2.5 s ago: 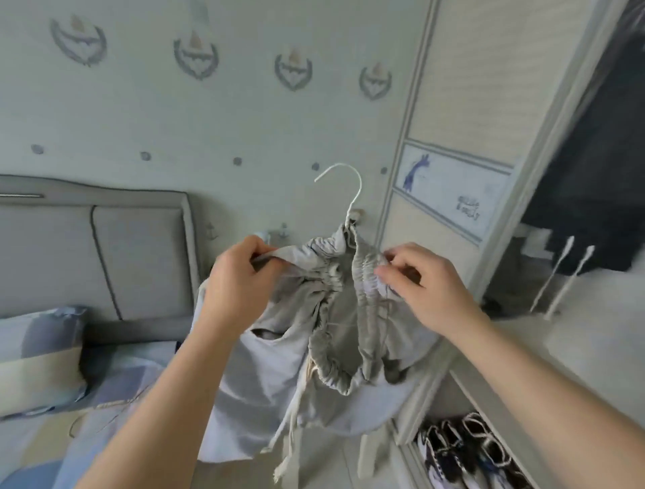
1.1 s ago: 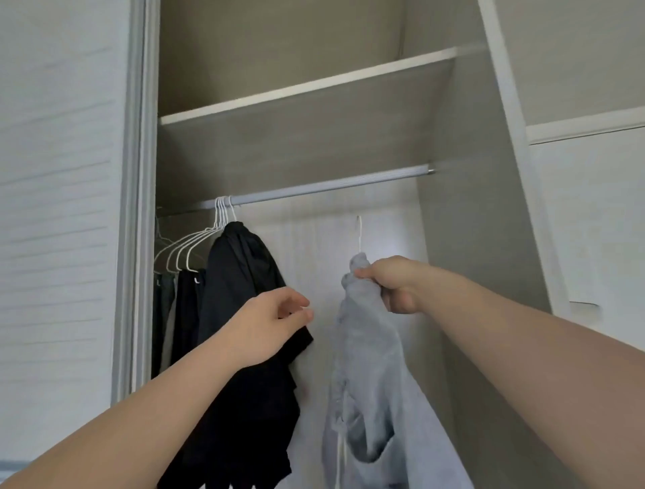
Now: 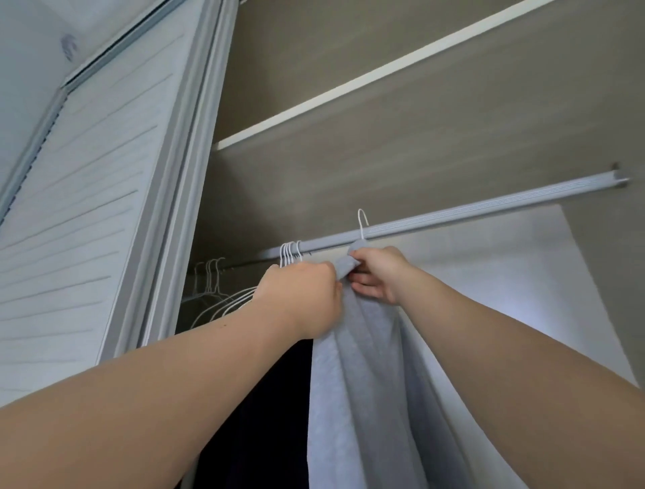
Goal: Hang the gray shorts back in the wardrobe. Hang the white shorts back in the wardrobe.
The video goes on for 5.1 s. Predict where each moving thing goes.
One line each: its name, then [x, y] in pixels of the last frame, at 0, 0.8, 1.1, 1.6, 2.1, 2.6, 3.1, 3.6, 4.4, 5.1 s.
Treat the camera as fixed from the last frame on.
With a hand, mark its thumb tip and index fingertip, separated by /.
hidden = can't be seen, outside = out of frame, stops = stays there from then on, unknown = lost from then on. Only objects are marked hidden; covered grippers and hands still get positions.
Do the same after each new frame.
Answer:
gray drawstring shorts on a hanger: [368, 393] [323, 394] [323, 401] [362, 476] stops
left hand: [339, 276]/[332, 281] [276, 307]/[283, 295] [282, 311]/[281, 309] [258, 349]/[256, 300] unknown
right hand: [349, 255]/[349, 256] [302, 281]/[302, 285] [300, 281]/[304, 290] [279, 311]/[301, 278] unknown

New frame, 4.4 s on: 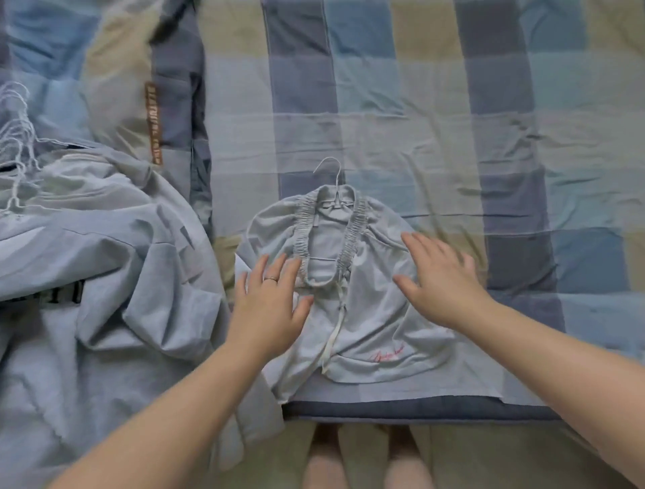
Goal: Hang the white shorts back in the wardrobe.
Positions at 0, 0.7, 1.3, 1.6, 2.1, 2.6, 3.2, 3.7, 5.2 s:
white shorts with red logo on a hanger: [343, 297] [346, 296] [351, 293] [351, 291] [493, 288] hidden hidden hidden hidden
left hand: [309, 291]/[296, 254] [318, 217]/[309, 208] [326, 226]/[318, 223] [335, 222]/[326, 219] [505, 207]/[569, 146] unknown
right hand: [394, 268]/[405, 228] [364, 219]/[371, 213] [361, 226]/[372, 240] [372, 231]/[387, 222] outside unknown

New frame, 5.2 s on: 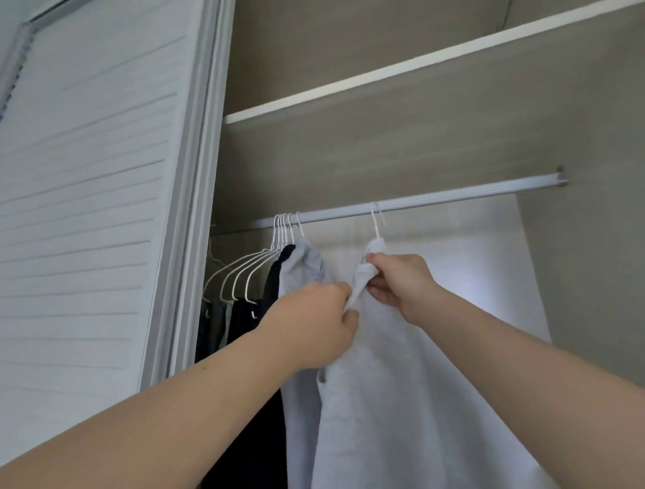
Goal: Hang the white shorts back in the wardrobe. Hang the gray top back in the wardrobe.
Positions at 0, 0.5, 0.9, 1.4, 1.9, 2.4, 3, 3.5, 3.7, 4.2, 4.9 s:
white shorts with red logo on a hanger: [388, 393] [366, 340] [341, 345] [323, 346] [342, 373] [378, 370] stops
left hand: [356, 306]/[343, 314] [336, 255]/[330, 261] [310, 267]/[314, 270] [289, 277]/[298, 264] [287, 287]/[282, 265] outside/[71, 430] unknown
right hand: [366, 257]/[366, 264] [342, 230]/[345, 232] [321, 250]/[324, 253] [300, 249]/[303, 253] [306, 271]/[312, 248] outside/[237, 370] unknown

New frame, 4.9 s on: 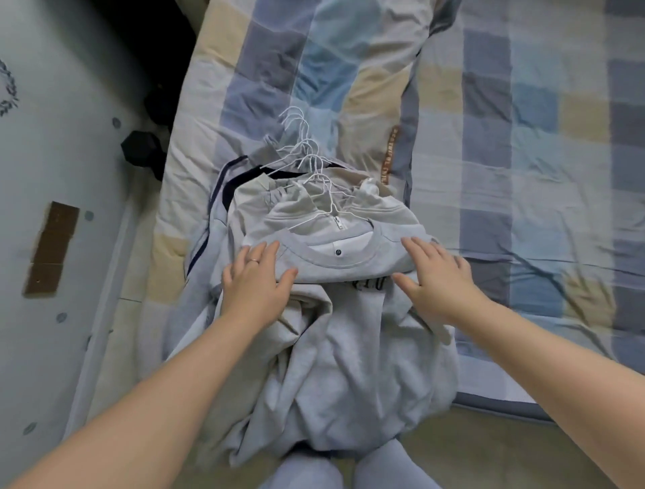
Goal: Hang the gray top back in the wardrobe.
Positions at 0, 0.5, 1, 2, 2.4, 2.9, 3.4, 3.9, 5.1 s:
gray HUANQIU sweatshirt on a hanger: [343, 338] [345, 325] [373, 313] hidden hidden hidden hidden hidden hidden
left hand: [291, 265]/[274, 239] [281, 231]/[278, 226] [289, 167]/[288, 159] unknown
right hand: [394, 270]/[404, 234] [385, 233]/[382, 220] [465, 189]/[468, 197] unknown

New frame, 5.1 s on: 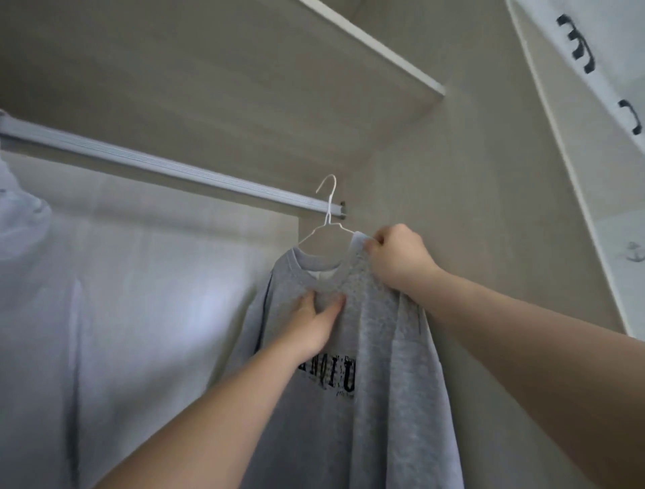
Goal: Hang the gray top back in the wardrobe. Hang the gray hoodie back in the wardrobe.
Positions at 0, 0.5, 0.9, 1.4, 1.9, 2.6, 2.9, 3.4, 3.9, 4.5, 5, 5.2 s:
gray HUANQIU sweatshirt on a hanger: [348, 388] [366, 390] [379, 388] [373, 396] [393, 451] stops
left hand: [340, 288]/[315, 282] [339, 285]/[314, 272] [342, 269]/[328, 257] [346, 274]/[329, 258] outside unknown
right hand: [371, 240]/[375, 258] [366, 254]/[372, 253] [356, 267]/[361, 238] [359, 279]/[368, 245] outside unknown

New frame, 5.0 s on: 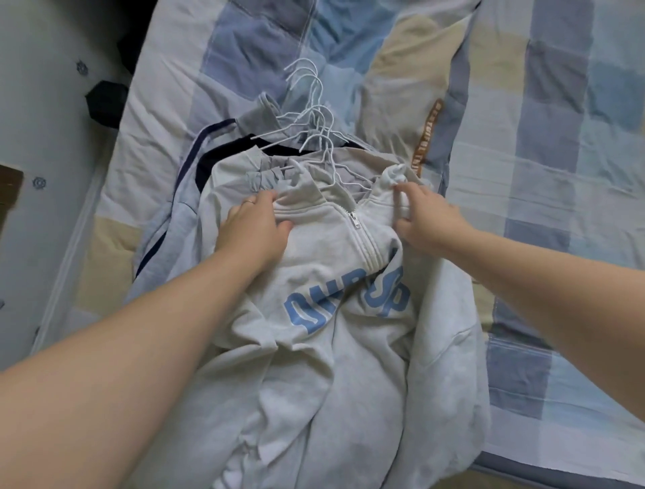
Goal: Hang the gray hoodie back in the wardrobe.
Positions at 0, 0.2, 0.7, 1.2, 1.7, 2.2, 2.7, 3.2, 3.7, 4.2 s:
light gray zip hoodie with blue letters on a hanger: [338, 328] [340, 324] [357, 373] outside outside hidden hidden hidden hidden hidden
left hand: [289, 218]/[273, 193] [295, 209]/[282, 212] [322, 227]/[301, 225] unknown
right hand: [401, 218]/[397, 185] [406, 215]/[405, 186] [527, 267]/[559, 297] unknown

